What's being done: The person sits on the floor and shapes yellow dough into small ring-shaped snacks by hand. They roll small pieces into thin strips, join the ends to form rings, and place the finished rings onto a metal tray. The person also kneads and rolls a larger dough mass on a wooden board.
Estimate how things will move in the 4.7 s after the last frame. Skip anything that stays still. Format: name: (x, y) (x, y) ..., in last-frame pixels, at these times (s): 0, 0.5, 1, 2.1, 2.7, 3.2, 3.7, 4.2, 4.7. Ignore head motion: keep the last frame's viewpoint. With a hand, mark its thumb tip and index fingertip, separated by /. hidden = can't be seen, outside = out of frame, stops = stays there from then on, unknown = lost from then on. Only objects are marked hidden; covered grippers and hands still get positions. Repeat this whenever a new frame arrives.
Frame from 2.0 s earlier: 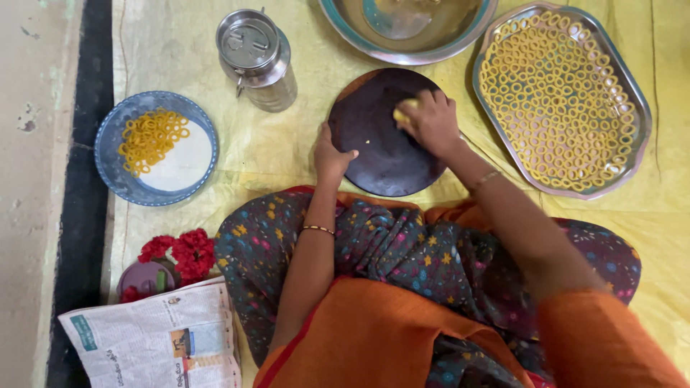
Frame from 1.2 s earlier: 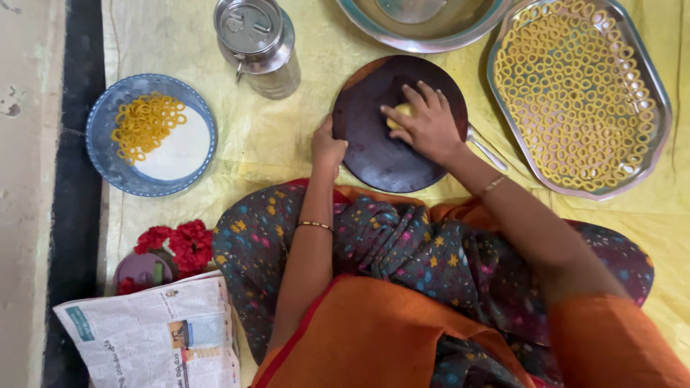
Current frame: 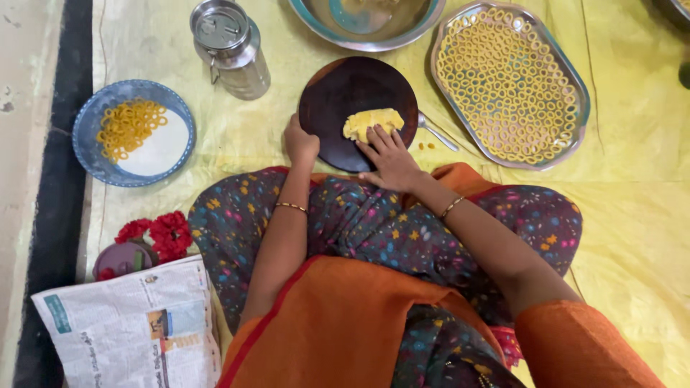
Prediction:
yellow dough lump: (373, 123) (372, 122) (367, 114) (363, 101) (363, 77) (364, 77) (369, 110) (368, 90) (370, 105)
left hand: (306, 136)/(301, 112) (355, 170)/(358, 168) (327, 124)/(321, 117) (318, 126)/(297, 113) (326, 127)/(301, 107) stops
right hand: (359, 177)/(358, 141) (390, 127)/(397, 111) (350, 108)/(369, 95) (350, 152)/(359, 116) (334, 93)/(340, 79) (336, 94)/(347, 74) (365, 137)/(364, 119) (341, 99)/(350, 85) (346, 146)/(351, 103)

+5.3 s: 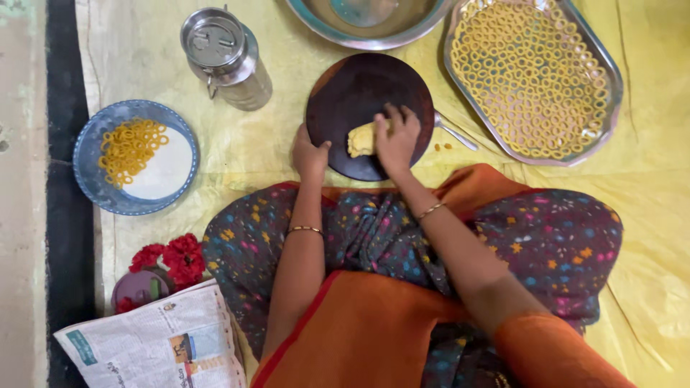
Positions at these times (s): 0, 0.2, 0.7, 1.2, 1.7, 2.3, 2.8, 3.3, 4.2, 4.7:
yellow dough lump: (369, 139) (362, 132) (370, 113) (369, 114) (374, 105) (383, 127) (378, 123) (368, 72) (393, 97) (352, 107)
left hand: (329, 142)/(305, 121) (328, 144)/(305, 121) (325, 145)/(307, 122) (327, 144)/(305, 120) (329, 146)/(301, 122) (326, 145)/(299, 125) (328, 141)/(300, 123) (333, 147)/(301, 124) (321, 141)/(319, 127) (323, 141)/(319, 127)
right hand: (380, 117)/(388, 109) (365, 104)/(372, 112) (366, 117)/(382, 101) (340, 139)/(348, 95) (349, 96)/(361, 90) (372, 180)/(374, 133) (368, 139)/(374, 110) (348, 79)/(359, 63) (382, 116)/(384, 96) (337, 117)/(344, 106)

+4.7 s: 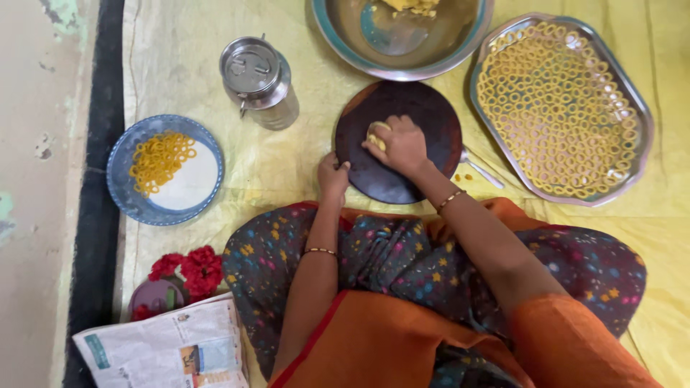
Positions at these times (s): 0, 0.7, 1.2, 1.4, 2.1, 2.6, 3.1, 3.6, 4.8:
yellow dough lump: (382, 136) (405, 150) (397, 138) (399, 123) (410, 174) (399, 143) (409, 145) (406, 151) (422, 123)
left hand: (349, 164)/(345, 150) (348, 166)/(342, 150) (349, 160)/(340, 145) (351, 163)/(344, 149) (351, 164)/(347, 150) (354, 165)/(347, 153) (353, 163)/(348, 148) (391, 136)/(379, 117) (442, 159)/(431, 126)
right hand: (366, 144)/(374, 134) (403, 171)/(409, 165) (369, 159)/(374, 140) (365, 132)/(375, 126) (414, 174)/(412, 162) (381, 147)/(396, 130) (393, 195)/(400, 150) (428, 151)/(425, 134) (469, 137)/(467, 125)

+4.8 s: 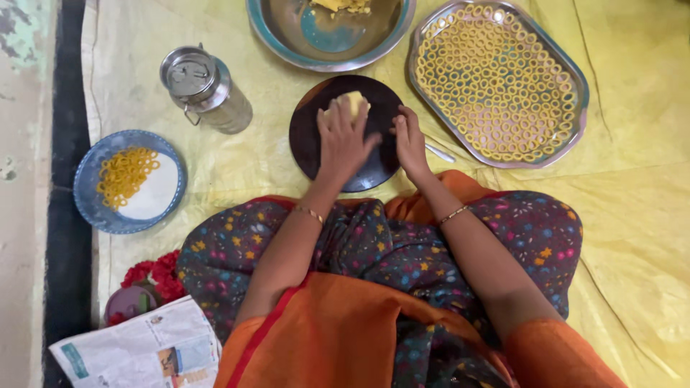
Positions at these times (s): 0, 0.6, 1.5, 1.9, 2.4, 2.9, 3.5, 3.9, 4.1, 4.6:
yellow dough lump: (350, 108) (337, 132) (331, 128) (338, 151) (336, 111) (325, 130) (355, 110) (344, 136) (351, 132) (366, 132)
left hand: (375, 140)/(360, 111) (311, 156)/(288, 136) (318, 158)/(283, 128) (322, 159)/(284, 131) (323, 160)/(286, 131) (308, 157)/(290, 134) (306, 156)/(293, 135) (302, 134)/(285, 123) (318, 112)/(302, 100) (372, 130)/(361, 115)
right hand: (399, 117)/(400, 107) (330, 136)/(332, 116) (321, 157)/(321, 121) (334, 164)/(329, 146) (325, 116)/(332, 102) (318, 146)/(316, 129) (344, 132)/(346, 103) (371, 125)/(368, 109) (380, 112)/(378, 101) (381, 107)/(367, 102)

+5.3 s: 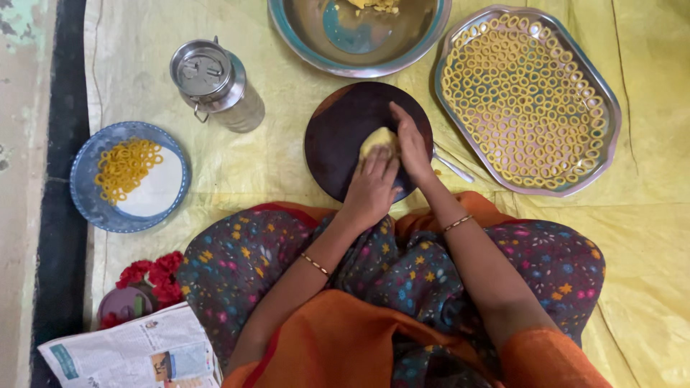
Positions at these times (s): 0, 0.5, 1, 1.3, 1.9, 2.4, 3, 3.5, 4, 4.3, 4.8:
yellow dough lump: (379, 147) (371, 147) (367, 126) (363, 134) (361, 155) (344, 97) (396, 151) (366, 141) (382, 153) (383, 162) (386, 153)
left hand: (401, 189)/(396, 159) (328, 161)/(297, 142) (338, 165)/(302, 145) (337, 162)/(301, 145) (334, 163)/(302, 143) (320, 162)/(316, 142) (316, 165)/(309, 148) (314, 162)/(308, 145) (383, 224)/(382, 225) (379, 251)/(379, 244) (379, 235)/(374, 230)
right hand: (405, 120)/(395, 105) (347, 156)/(369, 124) (346, 128)/(357, 117) (340, 165)/(349, 131) (341, 176)/(342, 155) (325, 107)/(332, 95) (385, 161)/(385, 148) (345, 156)/(350, 140) (363, 175)/(368, 147) (385, 182)/(398, 150) (417, 153)/(425, 143)

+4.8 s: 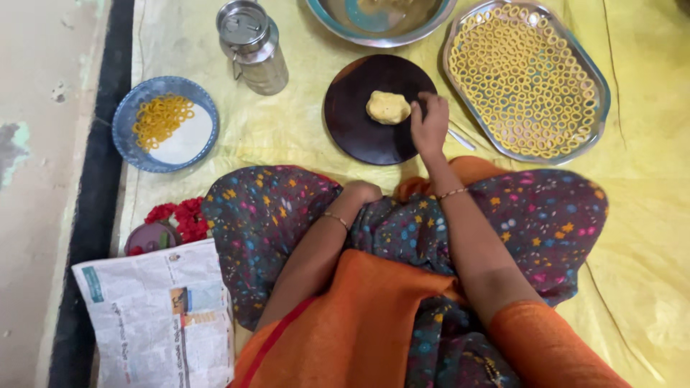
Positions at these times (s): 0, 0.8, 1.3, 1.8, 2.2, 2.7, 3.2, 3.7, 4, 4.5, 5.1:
yellow dough lump: (388, 107) (363, 86) (369, 99) (367, 102) (358, 64) (395, 120) (379, 96) (384, 118) (385, 116) (388, 98) (393, 98)
left hand: (379, 198)/(375, 196) (339, 127)/(317, 115) (337, 128)/(318, 114) (342, 126)/(321, 113) (337, 129)/(316, 118) (328, 127)/(324, 116) (325, 109)/(312, 101) (385, 96)/(380, 85) (378, 89)/(383, 80) (396, 73)/(391, 74) (418, 106)/(410, 80)
right hand: (416, 107)/(424, 98) (346, 94)/(350, 80) (346, 140)/(348, 100) (346, 112)/(347, 89) (343, 72)/(353, 54) (384, 131)/(381, 113) (372, 118)/(374, 93) (395, 96)/(392, 87) (399, 83)/(401, 70) (418, 61)/(420, 46) (463, 51)/(458, 48)

